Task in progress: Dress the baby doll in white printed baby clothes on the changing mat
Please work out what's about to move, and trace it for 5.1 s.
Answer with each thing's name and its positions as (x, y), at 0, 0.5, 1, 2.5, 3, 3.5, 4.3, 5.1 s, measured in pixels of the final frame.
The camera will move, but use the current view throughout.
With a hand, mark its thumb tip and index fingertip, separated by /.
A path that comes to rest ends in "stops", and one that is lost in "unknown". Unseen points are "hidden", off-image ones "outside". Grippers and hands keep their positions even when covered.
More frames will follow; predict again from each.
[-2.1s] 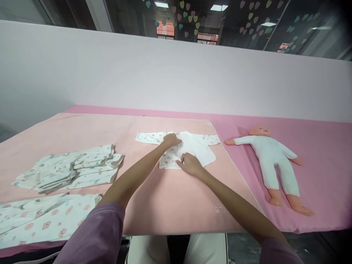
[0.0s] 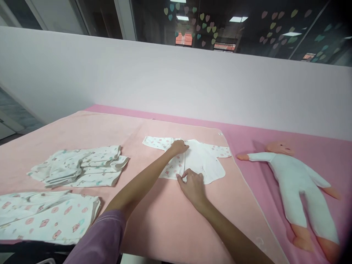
white printed baby shirt: (189, 158) (185, 158) (185, 157) (188, 159) (188, 159) (188, 159) (172, 163) (175, 160)
baby doll: (293, 177) (293, 177) (293, 177) (296, 178) (297, 178) (207, 158) (193, 159) (194, 156)
left hand: (187, 147)/(184, 149) (175, 137)/(172, 142) (172, 142)/(169, 141) (245, 163)/(244, 154) (255, 157)/(255, 153) (186, 144)/(182, 141) (167, 142)/(166, 140) (167, 142)/(167, 144)
right hand: (180, 174)/(185, 179) (154, 155)/(156, 159) (156, 174)/(146, 167) (308, 173)/(301, 166) (305, 169)/(304, 164) (228, 150)/(229, 145) (175, 147)/(173, 142) (178, 140)/(184, 140)

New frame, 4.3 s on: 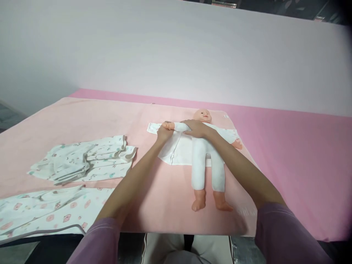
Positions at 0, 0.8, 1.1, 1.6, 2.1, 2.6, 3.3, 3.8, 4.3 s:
white printed baby shirt: (183, 149) (185, 146) (185, 145) (183, 146) (180, 147) (177, 147) (171, 137) (172, 137) (212, 144)
baby doll: (205, 144) (207, 140) (207, 141) (204, 143) (201, 143) (196, 138) (197, 138) (195, 139) (191, 140)
left hand: (174, 128)/(172, 125) (173, 128)/(173, 129) (170, 125)/(169, 127) (173, 127)/(173, 127) (176, 124)/(177, 130) (180, 129)/(178, 121) (216, 129)/(216, 126) (218, 125)/(211, 125) (208, 128)/(203, 126)
right hand: (184, 133)/(181, 127) (187, 125)/(192, 124) (187, 129)/(192, 126) (184, 125)/(186, 124) (214, 129)/(210, 121) (207, 128)/(204, 119) (212, 141)/(211, 137) (207, 135)/(210, 135) (226, 127)/(225, 131)

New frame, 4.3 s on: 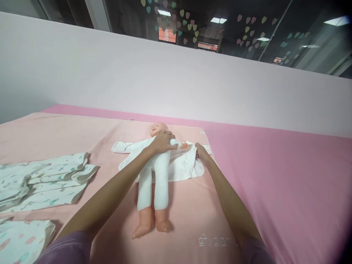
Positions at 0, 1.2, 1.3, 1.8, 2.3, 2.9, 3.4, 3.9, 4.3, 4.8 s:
white printed baby shirt: (180, 163) (139, 158) (139, 159) (139, 160) (156, 155) (162, 160) (159, 154) stops
left hand: (177, 146)/(173, 144) (125, 155)/(128, 145) (126, 154)/(129, 144) (130, 164)/(123, 168) (155, 185)/(157, 185) (155, 138)/(155, 137) (153, 163)/(153, 153) (143, 182)/(149, 179) (129, 188)/(129, 187) (155, 180)/(151, 177)
right hand: (197, 145)/(196, 148) (195, 156)/(194, 145) (195, 153)/(193, 144) (192, 167)/(199, 169) (165, 187)/(164, 184) (167, 139)/(166, 138) (163, 175)/(166, 170) (160, 178)/(159, 171) (161, 181)/(161, 177) (166, 182)/(166, 184)

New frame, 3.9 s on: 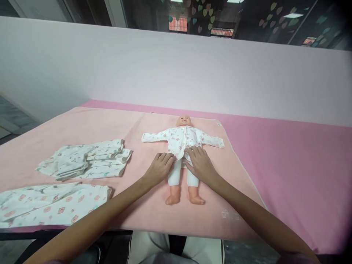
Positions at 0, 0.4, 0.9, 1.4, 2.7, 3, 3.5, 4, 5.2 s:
white printed baby shirt: (183, 142) (182, 143) (183, 141) (184, 141) (184, 146) (185, 142) (164, 145) (165, 154) (137, 187)
white baby pants with pink prints: (49, 205) (49, 205) (49, 205) (49, 205) (49, 205) (49, 205) (49, 205) (49, 205) outside
left hand: (171, 162)/(176, 161) (159, 167)/(159, 166) (180, 162)/(177, 159) (179, 158)/(176, 161) (153, 131)/(154, 129) (183, 159)/(178, 152) (143, 142)/(139, 141) (170, 137)/(167, 129) outside
right hand: (185, 160)/(184, 154) (186, 162)/(186, 159) (190, 164)/(190, 166) (184, 161)/(186, 162) (212, 136)/(209, 132) (188, 164)/(194, 161) (225, 153)/(229, 152) (200, 138)/(200, 129) outside

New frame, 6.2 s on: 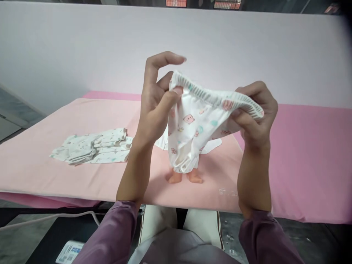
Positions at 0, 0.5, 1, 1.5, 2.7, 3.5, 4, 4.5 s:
white baby pants with pink prints: (199, 123) (193, 121) (190, 124) (191, 124) (199, 120) (190, 128) (190, 132) (201, 130)
left hand: (185, 92)/(183, 69) (191, 104)/(187, 103) (191, 98)/(185, 106) (194, 108)/(186, 108) (195, 98)/(191, 102) (198, 102)/(194, 108) (194, 107)/(191, 111) (197, 124)/(194, 122)
right hand: (231, 109)/(234, 102) (217, 114)/(218, 105) (213, 122)/(212, 111) (215, 117)/(216, 106) (226, 118)/(224, 112) (194, 133)/(188, 124) (197, 143)/(188, 136) (205, 129)/(202, 128)

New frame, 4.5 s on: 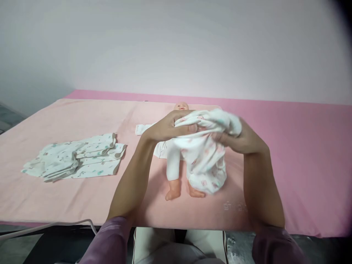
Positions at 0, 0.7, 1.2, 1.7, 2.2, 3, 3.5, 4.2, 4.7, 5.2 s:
white baby pants with pink prints: (206, 145) (202, 124) (203, 121) (190, 171) (181, 202) (185, 191) (183, 184) (184, 183) (184, 188) (186, 188)
left hand: (199, 137)/(194, 131) (189, 115)/(193, 117) (194, 127)/(195, 127) (188, 178)/(186, 163) (167, 203)/(170, 200) (169, 180)/(172, 172) (193, 168)/(187, 166) (185, 166)/(186, 165) (181, 187)/(188, 173) (186, 176)/(187, 171)
right hand: (210, 144)/(205, 139) (208, 132)/(196, 127) (221, 119)/(205, 127) (199, 165)/(197, 157) (183, 193)/(180, 181) (195, 176)/(190, 173) (194, 165)/(193, 165) (195, 169)/(194, 172) (194, 181)/(190, 183) (192, 185)/(185, 181)

